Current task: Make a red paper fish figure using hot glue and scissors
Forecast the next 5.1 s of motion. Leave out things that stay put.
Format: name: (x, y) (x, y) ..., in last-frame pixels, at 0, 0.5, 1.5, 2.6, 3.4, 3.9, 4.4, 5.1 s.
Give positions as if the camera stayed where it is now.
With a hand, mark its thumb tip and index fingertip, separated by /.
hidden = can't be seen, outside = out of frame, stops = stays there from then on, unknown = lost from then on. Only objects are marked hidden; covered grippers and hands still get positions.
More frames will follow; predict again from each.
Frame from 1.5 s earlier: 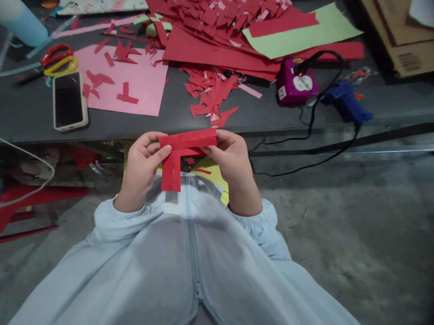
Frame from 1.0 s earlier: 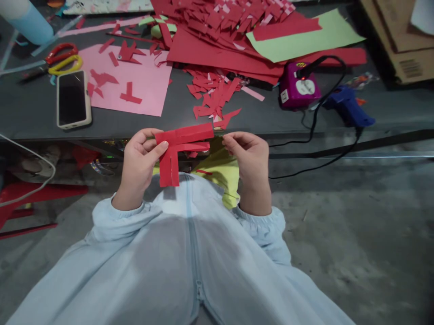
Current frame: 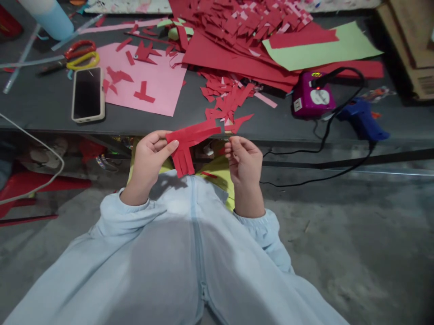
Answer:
red woven paper strip figure: (186, 144) (183, 145) (192, 156) (184, 155) (188, 145) (180, 142) (168, 140) (153, 146)
left hand: (182, 143)/(174, 137) (179, 144)/(171, 139) (190, 151)/(184, 154) (179, 163)/(187, 168) (193, 152)/(189, 153) (186, 151)/(183, 150) (171, 147)/(169, 148) (151, 157)/(153, 153)
right hand: (227, 139)/(227, 141) (178, 169)/(183, 173) (203, 146)/(211, 157) (232, 143)/(212, 164) (213, 149)/(212, 153) (228, 146)/(232, 144) (220, 145)/(219, 147) (174, 163)/(176, 165)

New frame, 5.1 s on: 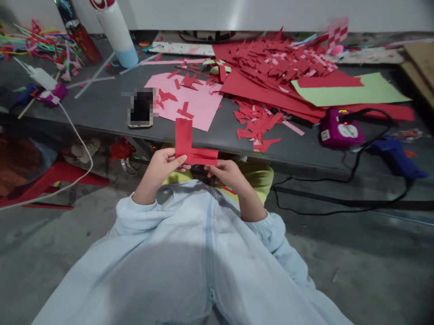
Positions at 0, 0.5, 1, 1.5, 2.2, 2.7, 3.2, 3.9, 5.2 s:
red woven paper strip figure: (189, 150) (194, 155) (199, 155) (190, 165) (188, 168) (222, 164) (195, 156) (166, 132) (188, 115)
left hand: (193, 157)/(190, 156) (198, 163)/(194, 162) (203, 164)/(199, 167) (191, 163)/(188, 173) (191, 167)/(190, 172) (229, 169)/(219, 175) (193, 164)/(192, 169) (152, 135)/(161, 146) (159, 115)/(166, 125)
right hand: (204, 168)/(203, 172) (204, 155)/(204, 160) (205, 159)/(209, 166) (197, 166)/(203, 173) (198, 169)/(201, 174) (238, 164)/(236, 169) (214, 152)/(218, 158) (184, 126)/(190, 133) (200, 109)/(202, 118)

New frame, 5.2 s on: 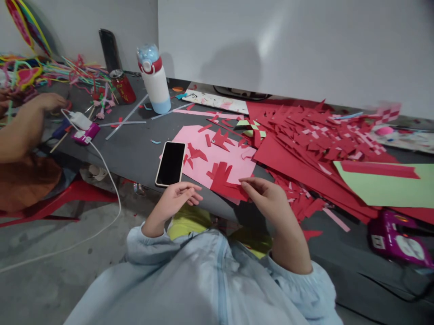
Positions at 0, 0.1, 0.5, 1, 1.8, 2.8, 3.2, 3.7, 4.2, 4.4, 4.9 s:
red woven paper strip figure: (225, 184) (226, 183) (226, 183) (226, 183) (226, 183) (226, 183) (226, 183) (226, 183) (226, 183) (232, 181) (283, 217)
scissors with red and yellow handles: hidden hidden hidden (132, 150) (133, 149) (208, 164) (274, 218) (315, 248) (292, 257) (282, 260) (286, 275)
left hand: (199, 188)/(201, 190) (199, 188)/(201, 191) (195, 187)/(198, 188) (154, 170)/(156, 172) (118, 156)/(117, 155) (182, 174)/(182, 170) (236, 217)/(236, 214) (232, 204)/(231, 199) (223, 184)/(214, 173) (221, 181)/(216, 174) (277, 218)/(257, 198)
right hand: (241, 182)/(238, 183) (244, 182)/(241, 183) (248, 183)/(241, 183) (242, 187)/(235, 187) (243, 192)/(235, 192) (212, 199)/(208, 195) (249, 223)/(245, 214) (283, 243)/(276, 226) (275, 255)/(264, 237) (270, 261)/(257, 247) (273, 285)/(254, 263)

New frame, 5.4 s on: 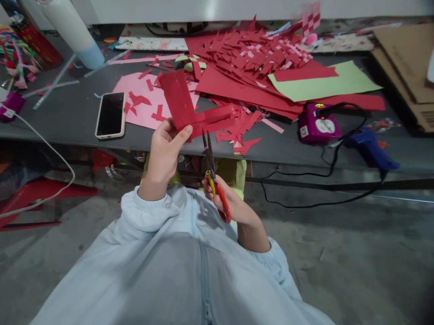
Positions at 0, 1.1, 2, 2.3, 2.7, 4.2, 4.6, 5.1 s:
red woven paper strip figure: (188, 113) (202, 120) (193, 118) (188, 152) (188, 172) (190, 171) (199, 175) (209, 185)
scissors with red and yellow handles: (212, 176) (213, 175) (216, 173) (219, 172) (222, 188) (243, 198) stops
left hand: (197, 127)/(186, 121) (206, 131)/(197, 130) (202, 125)/(195, 131) (187, 158)/(184, 160) (184, 178)/(184, 178) (193, 172)/(187, 172) (198, 176)/(197, 176) (207, 183)/(203, 182)
right hand: (209, 197)/(203, 186) (210, 196)/(203, 186) (213, 190)/(202, 183) (217, 186)/(209, 181) (219, 200)/(217, 201) (245, 217)/(231, 208) stops

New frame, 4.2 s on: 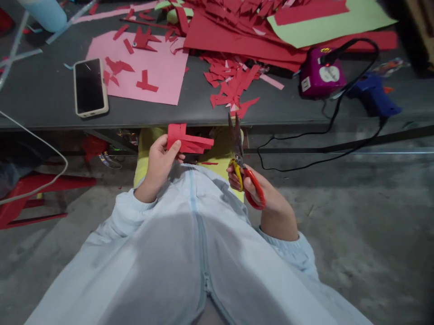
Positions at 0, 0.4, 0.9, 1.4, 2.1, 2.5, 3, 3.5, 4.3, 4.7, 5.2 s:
red woven paper strip figure: (183, 141) (193, 147) (204, 156) (197, 147) (204, 116) (213, 118) (210, 119) (206, 118) (202, 121) stops
scissors with red and yellow handles: (239, 162) (241, 163) (242, 165) (238, 172) (228, 174) (224, 164) (221, 162) stops
left hand: (186, 142)/(181, 145) (192, 149)/(191, 150) (202, 155)/(199, 154) (198, 146)/(193, 150) (210, 124)/(200, 128) (219, 126)/(209, 132) (224, 127)/(214, 132) (222, 126)/(210, 133) (217, 127)/(205, 136) stops
right hand: (242, 179)/(228, 175) (242, 179)/(232, 177) (242, 179)/(230, 175) (242, 188)/(226, 183) (233, 191)/(216, 184) (222, 179)/(212, 174) (220, 177)/(209, 174) (219, 173)/(209, 177) unknown

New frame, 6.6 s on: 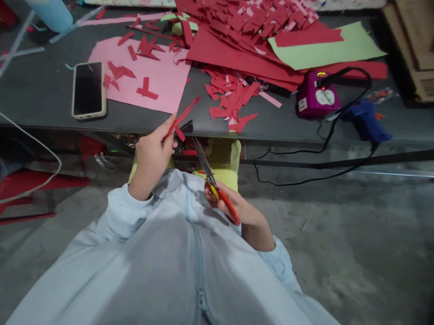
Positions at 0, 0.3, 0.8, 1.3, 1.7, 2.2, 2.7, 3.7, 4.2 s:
red woven paper strip figure: (181, 125) (177, 124) (179, 127) (182, 129) (187, 130) (195, 137) stops
right hand: (216, 204)/(205, 196) (216, 206)/(206, 197) (213, 204)/(201, 194) (211, 201)/(201, 192) (212, 200)/(201, 191) (213, 198)/(202, 191) (212, 198)/(201, 194) (209, 190)/(200, 194) unknown

